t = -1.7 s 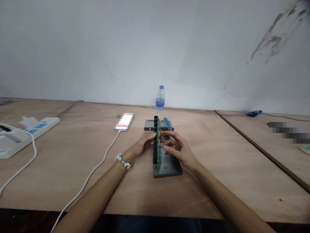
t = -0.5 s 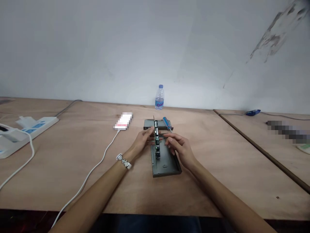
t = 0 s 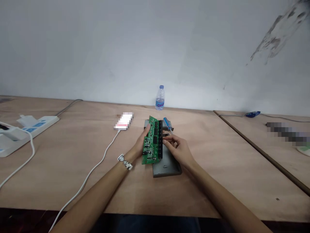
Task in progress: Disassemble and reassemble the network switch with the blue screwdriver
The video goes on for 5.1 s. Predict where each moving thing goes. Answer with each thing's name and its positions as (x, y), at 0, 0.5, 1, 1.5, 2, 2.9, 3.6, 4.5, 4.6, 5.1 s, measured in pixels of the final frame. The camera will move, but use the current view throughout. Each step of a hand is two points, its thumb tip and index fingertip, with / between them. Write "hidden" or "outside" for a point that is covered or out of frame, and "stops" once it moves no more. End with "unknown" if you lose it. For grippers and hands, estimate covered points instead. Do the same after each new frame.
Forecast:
green circuit board: (153, 141) (158, 138) (165, 142) (159, 146) (164, 145) (161, 135) (158, 142) (161, 141) (164, 142) (158, 141)
left hand: (151, 124)/(163, 131) (156, 129)/(163, 134) (159, 147)/(163, 127) (164, 147)/(155, 120) (160, 141)/(150, 116) (153, 134)/(149, 114) (156, 134)/(148, 113) (152, 125)/(159, 128) (155, 127)/(159, 130) (157, 129)/(166, 133)
right hand: (164, 140)/(163, 139) (165, 139)/(168, 138) (170, 139)/(171, 132) (165, 144)/(160, 133) (171, 141)/(162, 137) (170, 141)/(169, 138) (167, 142)/(166, 137) (170, 139)/(177, 138) (171, 138)/(179, 137) (168, 143)/(166, 136)

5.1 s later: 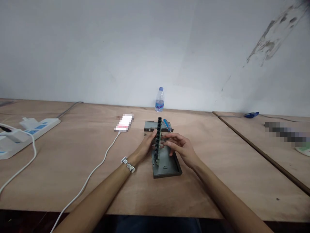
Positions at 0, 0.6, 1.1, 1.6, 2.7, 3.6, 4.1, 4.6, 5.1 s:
green circuit board: (158, 142) (160, 142) (166, 142) (156, 144) (167, 145) (164, 143) (162, 143) (162, 138) (164, 141)
left hand: (157, 129)/(166, 134) (151, 128)/(159, 131) (158, 130)/(164, 133) (151, 126)/(163, 133) (162, 152)/(165, 131) (161, 142)/(149, 117) (157, 137)/(148, 115) (152, 137)/(151, 115) (154, 135)/(146, 112)
right hand: (168, 143)/(166, 137) (168, 138)/(166, 137) (172, 138)/(168, 135) (165, 141)/(165, 142) (172, 140)/(170, 132) (170, 145)/(163, 135) (165, 150)/(163, 143) (172, 140)/(173, 144) (170, 142)/(168, 136)

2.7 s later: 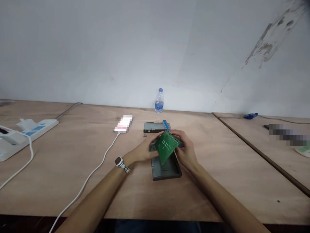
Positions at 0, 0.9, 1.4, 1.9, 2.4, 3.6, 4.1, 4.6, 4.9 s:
green circuit board: (167, 146) (163, 145) (162, 144) (161, 139) (164, 142) hidden (167, 148) (153, 146) (151, 146)
left hand: (161, 153)/(164, 132) (161, 143)/(148, 118) (156, 138)/(147, 116) (152, 138)/(151, 116) (153, 137)/(146, 113) (158, 132)/(162, 133) (159, 132)/(162, 137) (152, 127)/(163, 136) (149, 128)/(161, 134)
right hand: (172, 141)/(170, 134) (169, 146)/(163, 136) (165, 152)/(162, 145) (171, 142)/(173, 145) (170, 143)/(168, 137) unknown

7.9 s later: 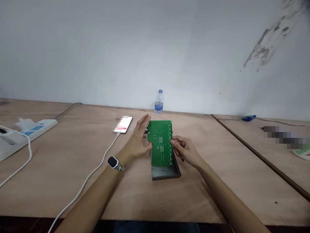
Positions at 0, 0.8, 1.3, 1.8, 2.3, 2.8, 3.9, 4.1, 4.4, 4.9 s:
green circuit board: (160, 143) (170, 150) (164, 145) (155, 146) (158, 144) (161, 146) (159, 144) (163, 141) (167, 143) (163, 148)
left hand: (153, 141)/(152, 116) (167, 143)/(159, 124) (153, 128)/(157, 131) (153, 128)/(163, 135) (157, 132)/(161, 134) (152, 129)/(155, 128) (157, 132)/(163, 130) (160, 138)/(164, 130) (164, 158)/(164, 130) (163, 152)/(158, 122)
right hand: (171, 140)/(169, 142) (165, 150)/(164, 138) (171, 143)/(177, 140) (169, 145)/(166, 140) (168, 145)/(166, 144) (168, 145)/(168, 143) (166, 145)/(168, 143) (168, 142)/(169, 140) (169, 138)/(167, 133) (165, 142)/(164, 136)

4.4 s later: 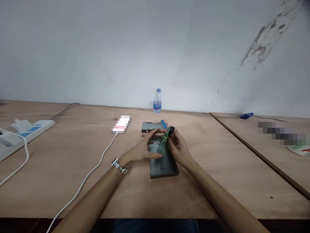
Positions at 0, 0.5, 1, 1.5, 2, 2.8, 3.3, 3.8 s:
green circuit board: (164, 141) (160, 147) (163, 144) (158, 137) (162, 142) (158, 146) (153, 144) (161, 149)
left hand: (161, 156)/(161, 129) (161, 150)/(155, 121) (156, 146)/(154, 119) (151, 139)/(146, 113) (157, 138)/(153, 120) (149, 127)/(153, 131) (152, 128)/(162, 135) (156, 134)/(156, 134)
right hand: (166, 137)/(164, 131) (162, 141)/(161, 134) (169, 137)/(165, 138) (168, 140)/(165, 138) (163, 144)/(166, 141) (166, 143)/(171, 140) (167, 141)/(162, 138) (165, 141)/(165, 136)

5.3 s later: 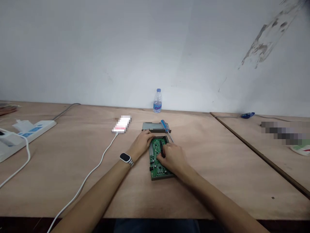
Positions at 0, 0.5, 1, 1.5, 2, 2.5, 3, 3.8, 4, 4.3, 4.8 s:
blue-handled screwdriver: (168, 131) (168, 131) (168, 131) (168, 133) (174, 123) (179, 128) (181, 129) (182, 130) (182, 130) (181, 130) (175, 120)
left hand: (154, 137)/(158, 137) (153, 137)/(157, 137) (164, 148)/(166, 148) (164, 147)/(167, 147) (145, 134)/(146, 135) (147, 134)/(147, 136) (153, 138)/(152, 142) (153, 143)/(154, 144) (154, 143)/(154, 144) (153, 143)/(154, 145) (157, 142)/(157, 141)
right hand: (161, 152)/(164, 154) (166, 149)/(169, 146) (170, 150)/(168, 143) (171, 140)/(173, 142) (166, 129)/(169, 131) (167, 133)/(168, 134) (169, 132)/(168, 136) (170, 132)/(169, 135) (170, 132)/(169, 135) (168, 132)/(168, 136) (163, 126)/(164, 132)

